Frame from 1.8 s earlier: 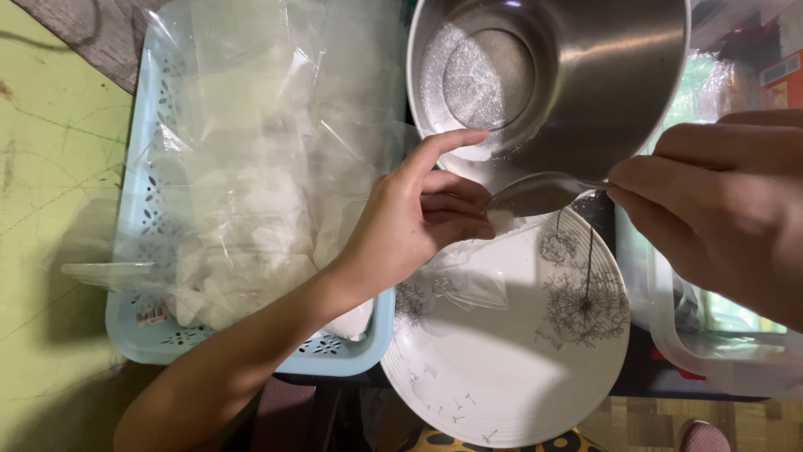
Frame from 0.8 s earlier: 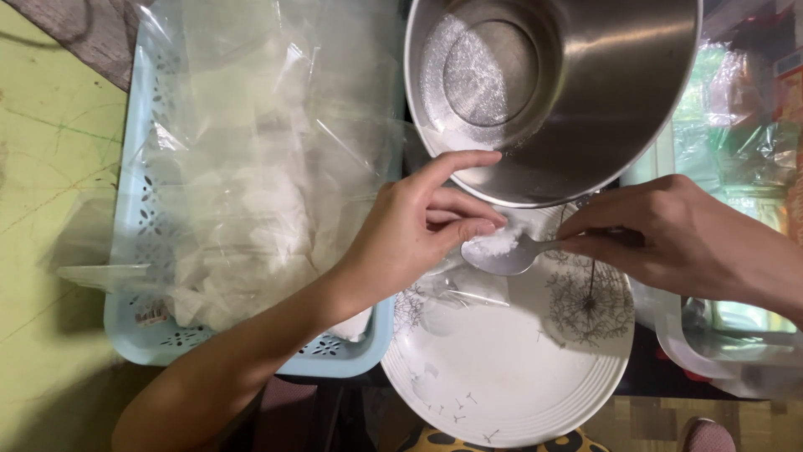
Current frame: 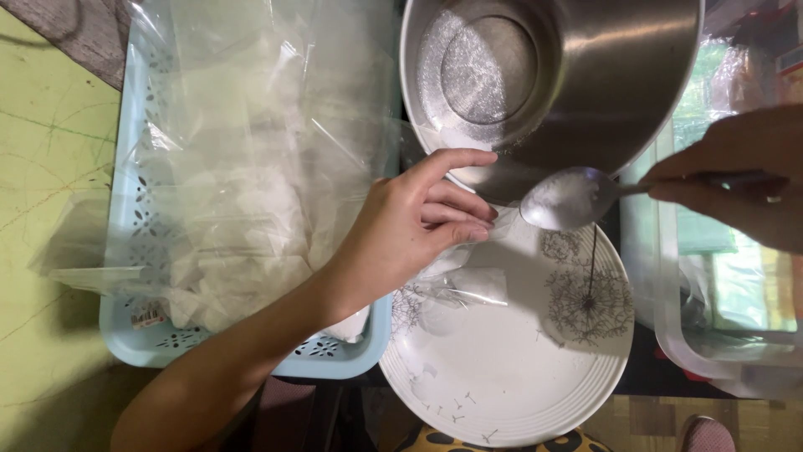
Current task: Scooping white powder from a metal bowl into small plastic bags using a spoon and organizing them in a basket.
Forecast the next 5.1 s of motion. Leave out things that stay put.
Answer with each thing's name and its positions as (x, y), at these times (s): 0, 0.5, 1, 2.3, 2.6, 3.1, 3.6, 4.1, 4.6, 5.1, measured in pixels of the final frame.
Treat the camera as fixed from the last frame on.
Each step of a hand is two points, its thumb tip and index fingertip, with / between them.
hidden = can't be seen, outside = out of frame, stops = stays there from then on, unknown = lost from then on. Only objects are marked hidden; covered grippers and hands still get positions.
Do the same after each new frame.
metal spoon: (617, 191) (603, 174) (605, 195) (574, 281) (524, 288) (510, 286) stops
small clear plastic bag of white powder: (469, 264) (464, 257) (468, 265) (470, 257) (475, 255) (482, 254) (479, 258) (486, 261) (481, 256) (482, 263)
left hand: (487, 237)/(493, 161) (482, 219)/(483, 147) (489, 241)/(493, 161) (482, 211)/(498, 165) (480, 206)/(498, 163) (487, 211)/(506, 165) (490, 217)/(513, 177) (499, 233)/(483, 232) (476, 228)/(461, 235) (473, 244)/(450, 264)
right hand: (658, 192)/(636, 184) (633, 167)/(627, 164) (635, 188)/(622, 182) (648, 245)/(628, 271) (560, 253)/(542, 256) (530, 244)/(528, 205) (527, 246)/(520, 227) (522, 248)/(520, 230) (517, 259)/(511, 241) (506, 272)/(501, 255)

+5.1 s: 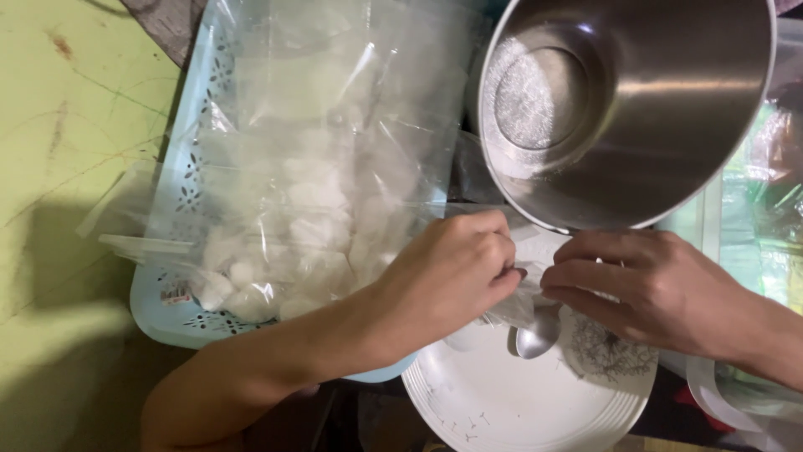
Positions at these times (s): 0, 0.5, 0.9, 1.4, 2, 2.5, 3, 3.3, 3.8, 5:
small clear plastic bag of white powder: (524, 286) (534, 268) (517, 280) (510, 261) (539, 223) (553, 218) (541, 191) (558, 181) (567, 185) (547, 223)
left hand: (516, 266)/(490, 283) (549, 308)/(491, 298) (518, 272)/(501, 276) (501, 237)/(515, 210) (523, 239)/(524, 218) (540, 260)/(527, 234) (531, 211)/(540, 211) (534, 246)/(535, 211) (542, 240)/(550, 209) (543, 214)/(567, 207)
right hand: (550, 298)/(546, 281) (552, 294)/(547, 276) (552, 266)/(543, 212) (542, 246)/(539, 218) (576, 211)/(570, 200) (582, 214)/(581, 207) (557, 176)/(551, 180) (592, 92)/(585, 111) (574, 141)/(581, 151) (561, 237)/(551, 218)

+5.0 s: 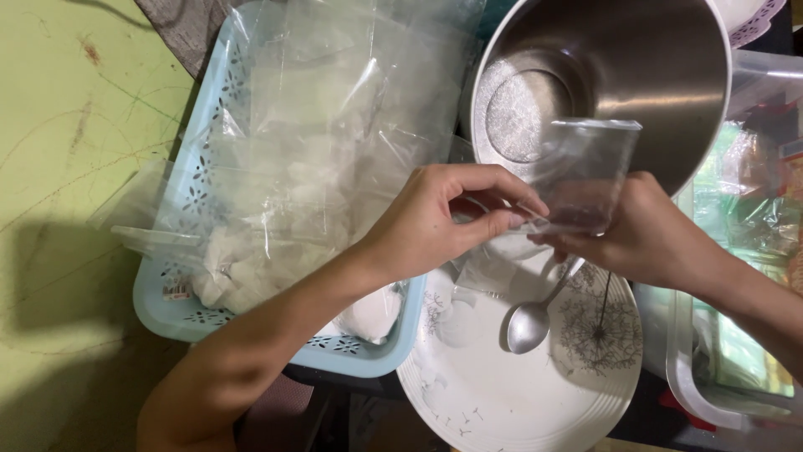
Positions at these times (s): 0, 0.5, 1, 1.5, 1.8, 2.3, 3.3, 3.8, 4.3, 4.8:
metal spoon: (542, 308) (542, 308) (542, 308) (542, 308) (542, 308) (542, 308) (542, 308) (538, 302) (553, 258) (575, 156)
stainless steel bowl: (601, 95) (601, 95) (601, 95) (601, 95) (601, 95) (601, 95) (601, 95) (601, 95) (595, 106) (606, 120)
small clear plastic bag of white powder: (527, 229) (520, 256) (498, 257) (497, 259) (501, 256) (512, 249) (519, 274) (503, 266) stops
left hand: (522, 219)/(543, 212) (502, 240)/(510, 262) (473, 219)/(493, 236) (499, 243)/(503, 236) (511, 248)/(499, 246) (523, 230)/(508, 223) (498, 246)/(538, 249) (511, 237)/(515, 202) (496, 143)/(454, 78) (481, 152)/(463, 64)
right hand: (542, 245)/(533, 226) (557, 234)/(541, 228) (533, 258)/(525, 242) (535, 276)/(517, 253) (544, 257)/(539, 249) (559, 262)/(542, 257) (576, 255)/(560, 267) (580, 275)/(556, 270) (606, 250)/(588, 249) (623, 160)/(603, 150)

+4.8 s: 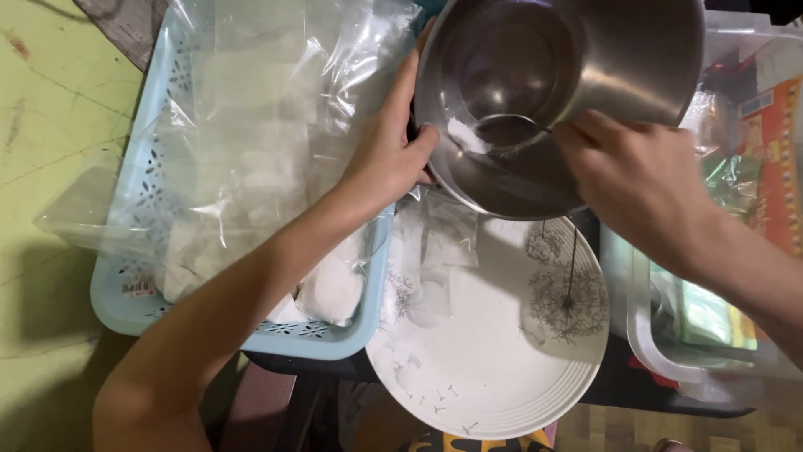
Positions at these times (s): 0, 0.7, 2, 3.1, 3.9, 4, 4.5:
metal spoon: (533, 128) (542, 128) (514, 139) (521, 92) stops
stainless steel bowl: (558, 88) (552, 76) (547, 86) (540, 76) (545, 56) stops
left hand: (439, 130)/(413, 40) (441, 125)/(408, 42) (439, 109)/(415, 49) (449, 132)/(454, 128) (447, 142)/(459, 142) (442, 140)/(454, 147) (435, 219)/(470, 213)
right hand: (581, 129)/(561, 120) (598, 119)/(598, 140) (542, 160)/(536, 156) (479, 249)/(477, 207) (474, 242)/(471, 221) (473, 243)/(472, 223) (481, 235)/(482, 235)

